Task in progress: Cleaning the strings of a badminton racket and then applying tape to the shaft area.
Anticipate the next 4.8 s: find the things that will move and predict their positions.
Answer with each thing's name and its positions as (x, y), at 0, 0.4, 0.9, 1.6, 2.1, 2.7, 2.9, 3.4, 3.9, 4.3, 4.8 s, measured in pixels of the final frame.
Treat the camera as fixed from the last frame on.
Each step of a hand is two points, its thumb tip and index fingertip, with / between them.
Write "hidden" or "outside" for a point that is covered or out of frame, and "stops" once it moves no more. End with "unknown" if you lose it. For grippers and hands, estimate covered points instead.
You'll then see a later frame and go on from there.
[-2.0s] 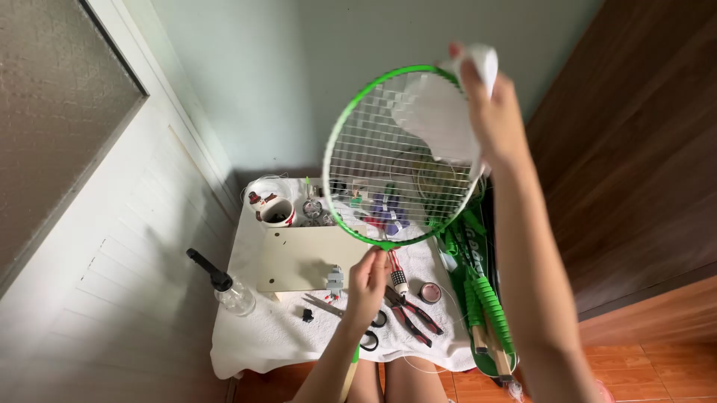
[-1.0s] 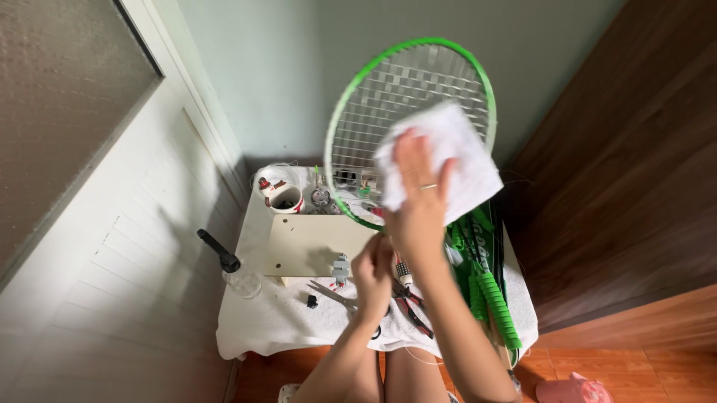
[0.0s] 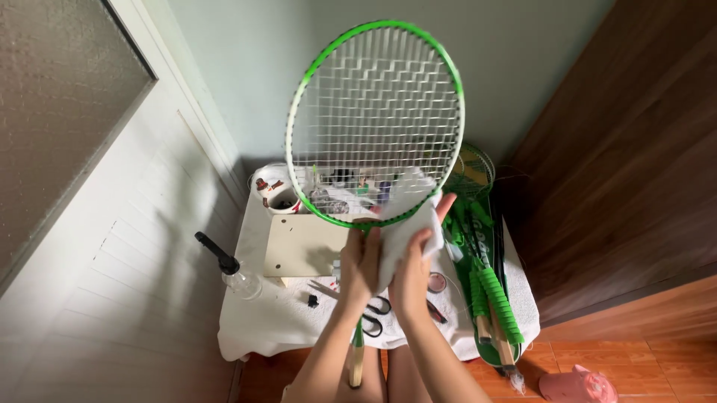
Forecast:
green and white badminton racket with bare wooden handle: (365, 226) (384, 236) (386, 229) (377, 224) (384, 233) (344, 221) (361, 223) (354, 219) (372, 228) (362, 229) (376, 230)
white cleaning cloth: (408, 218) (468, 95) (431, 50) (423, 161) (461, 110) (408, 216) (514, 139) (355, 185) (469, 58) (401, 185) (388, 217)
left hand: (372, 230)/(378, 231) (396, 238)/(398, 236) (395, 232)/(396, 231) (390, 231)/(392, 230) (392, 239)/(393, 234) (353, 228)/(354, 225) (368, 234)/(370, 229) (359, 239)/(363, 235) (381, 237)/(380, 234) (372, 237)/(372, 234) (383, 275)/(379, 256)
right hand: (436, 228)/(454, 207) (472, 80)/(516, 36) (469, 1)/(471, 33) (374, 190)/(376, 142) (424, 133)/(447, 86) (438, 181)/(430, 203) (570, 129)/(521, 113) (365, 236)/(326, 198) (425, 100)/(428, 57) (446, 199)/(422, 187) (415, 223)/(398, 229)

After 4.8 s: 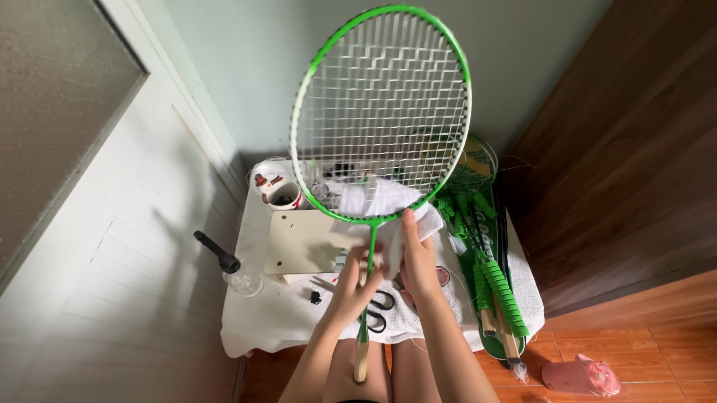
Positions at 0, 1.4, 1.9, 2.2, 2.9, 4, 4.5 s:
green and white badminton racket with bare wooden handle: (374, 223) (376, 227) (362, 223) (365, 225) (415, 156) (308, 106) (279, 151)
white cleaning cloth: (387, 209) (393, 258) (347, 251) (353, 260) (384, 229) (375, 251) (329, 212)
left hand: (382, 268)/(378, 249) (371, 290)/(381, 296) (364, 286)/(373, 295) (371, 289)/(376, 301) (377, 318)/(376, 330) (320, 318)/(312, 339) (300, 342)/(297, 357)
right hand: (413, 215)/(397, 222) (382, 275)/(387, 257) (369, 239)/(365, 220) (363, 239)/(356, 240) (409, 202)/(396, 200) (408, 242)/(383, 234) (350, 200)/(340, 201)

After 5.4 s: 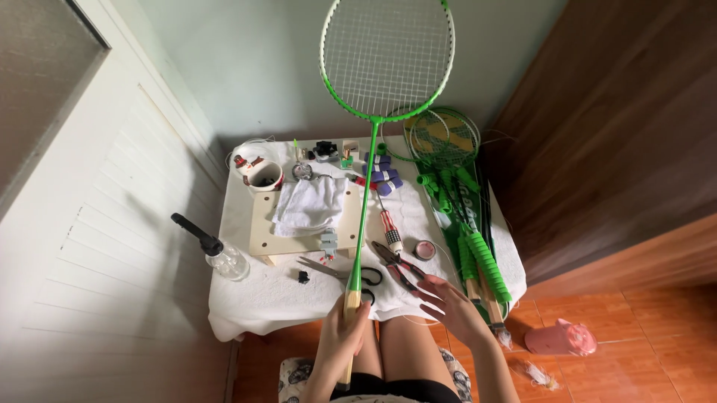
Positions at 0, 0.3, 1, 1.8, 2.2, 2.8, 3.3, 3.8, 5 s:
green and white badminton racket with bare wooden handle: (375, 122) (366, 119) (349, 109) (510, 8) (535, 10) outside outside (384, 120) (361, 177)
roll of black tape: (425, 250) (425, 250) (430, 251) (430, 238) (429, 246) (428, 240) (414, 244) (475, 275) (408, 220)
left hand: (370, 305)/(368, 305) (368, 305)/(367, 308) (365, 304)/(361, 310) (408, 240)/(401, 232) (408, 242)/(401, 237) (404, 237)/(398, 237) (394, 244)/(392, 237) (372, 292)/(373, 272) (363, 235)/(375, 217)
right hand: (442, 282)/(426, 278) (451, 284)/(440, 278) (430, 262)/(432, 251) (419, 264)/(422, 252) (424, 269)/(425, 254) (415, 251)/(428, 237) (423, 253)/(415, 250) (476, 258)/(466, 261) (409, 223)/(401, 224)

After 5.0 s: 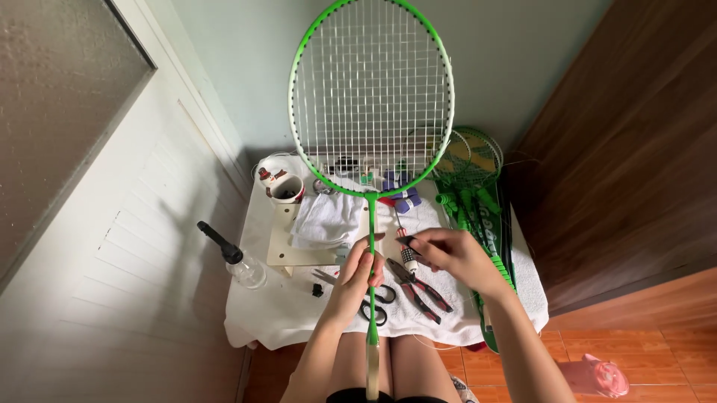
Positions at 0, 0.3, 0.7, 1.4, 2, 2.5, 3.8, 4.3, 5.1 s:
green and white badminton racket with bare wooden handle: (372, 197) (385, 215) (391, 220) (384, 222) (386, 224) (387, 217) (379, 216) (373, 216) (373, 215)
left hand: (370, 253)/(383, 237) (376, 257)/(381, 233) (380, 251)/(386, 242) (376, 241)/(379, 239) (375, 240)/(382, 241) (373, 233)/(384, 237) (380, 248)/(382, 237) (370, 245)/(381, 247) (375, 245)/(372, 248)
right hand: (416, 246)/(409, 246) (402, 249)/(397, 245) (395, 247)/(396, 250) (393, 247)/(393, 250) (394, 242)/(391, 245) (395, 234)/(392, 232) (399, 236)/(424, 236) (406, 251)/(406, 230) (407, 252)/(411, 231)

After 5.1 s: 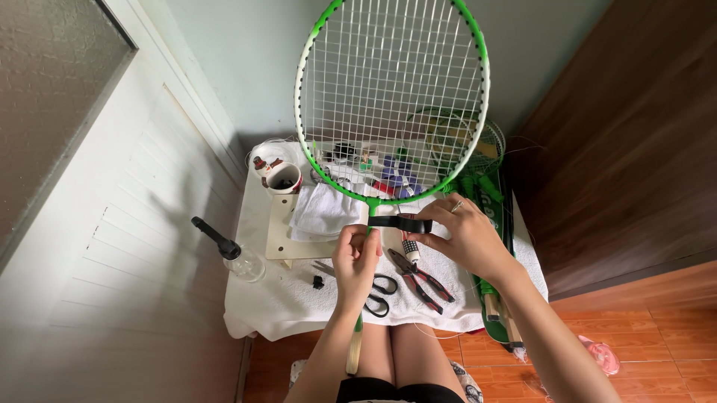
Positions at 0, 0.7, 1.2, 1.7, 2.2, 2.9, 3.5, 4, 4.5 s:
green and white badminton racket with bare wooden handle: (373, 203) (368, 200) (365, 198) (369, 202) (360, 200) (354, 206) (357, 197) (370, 197) (400, 204)
roll of black tape: (416, 225) (410, 228) (418, 229) (419, 232) (413, 233) (404, 228) (404, 226) (407, 229) (388, 239)
left hand: (376, 233)/(373, 237) (366, 230)/(375, 239) (360, 228)/(370, 243) (362, 232)/(373, 242) (365, 238)/(365, 246) (355, 237)/(362, 241) (351, 231)/(365, 247) (357, 232)/(372, 250) (373, 235)/(376, 254)

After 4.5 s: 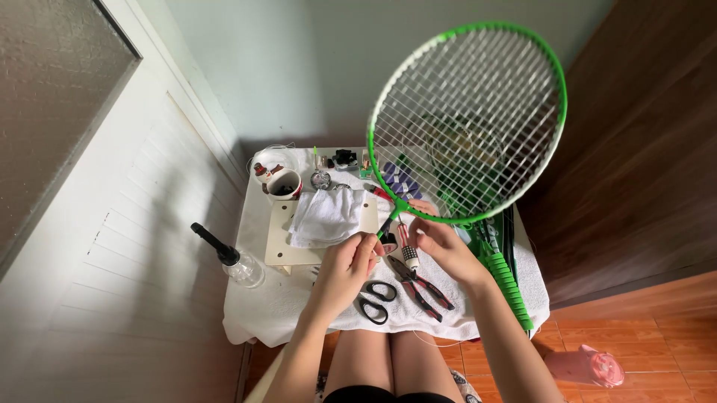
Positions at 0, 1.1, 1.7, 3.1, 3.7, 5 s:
green and white badminton racket with bare wooden handle: (400, 207) (402, 202) (386, 198) (421, 208) (383, 178) (382, 181)
roll of black tape: (389, 242) (406, 251) (405, 249) (414, 238) (418, 236) (417, 231)
left hand: (373, 238)/(377, 257) (370, 253)/(364, 249) (359, 252)/(365, 259) (394, 260)/(391, 255) (374, 238)/(378, 244) (376, 231)/(382, 241)
right hand: (415, 244)/(403, 215) (391, 234)/(391, 229) (382, 229)/(382, 233) (406, 254)/(397, 226) (407, 248)/(419, 238) (406, 239)/(418, 232)

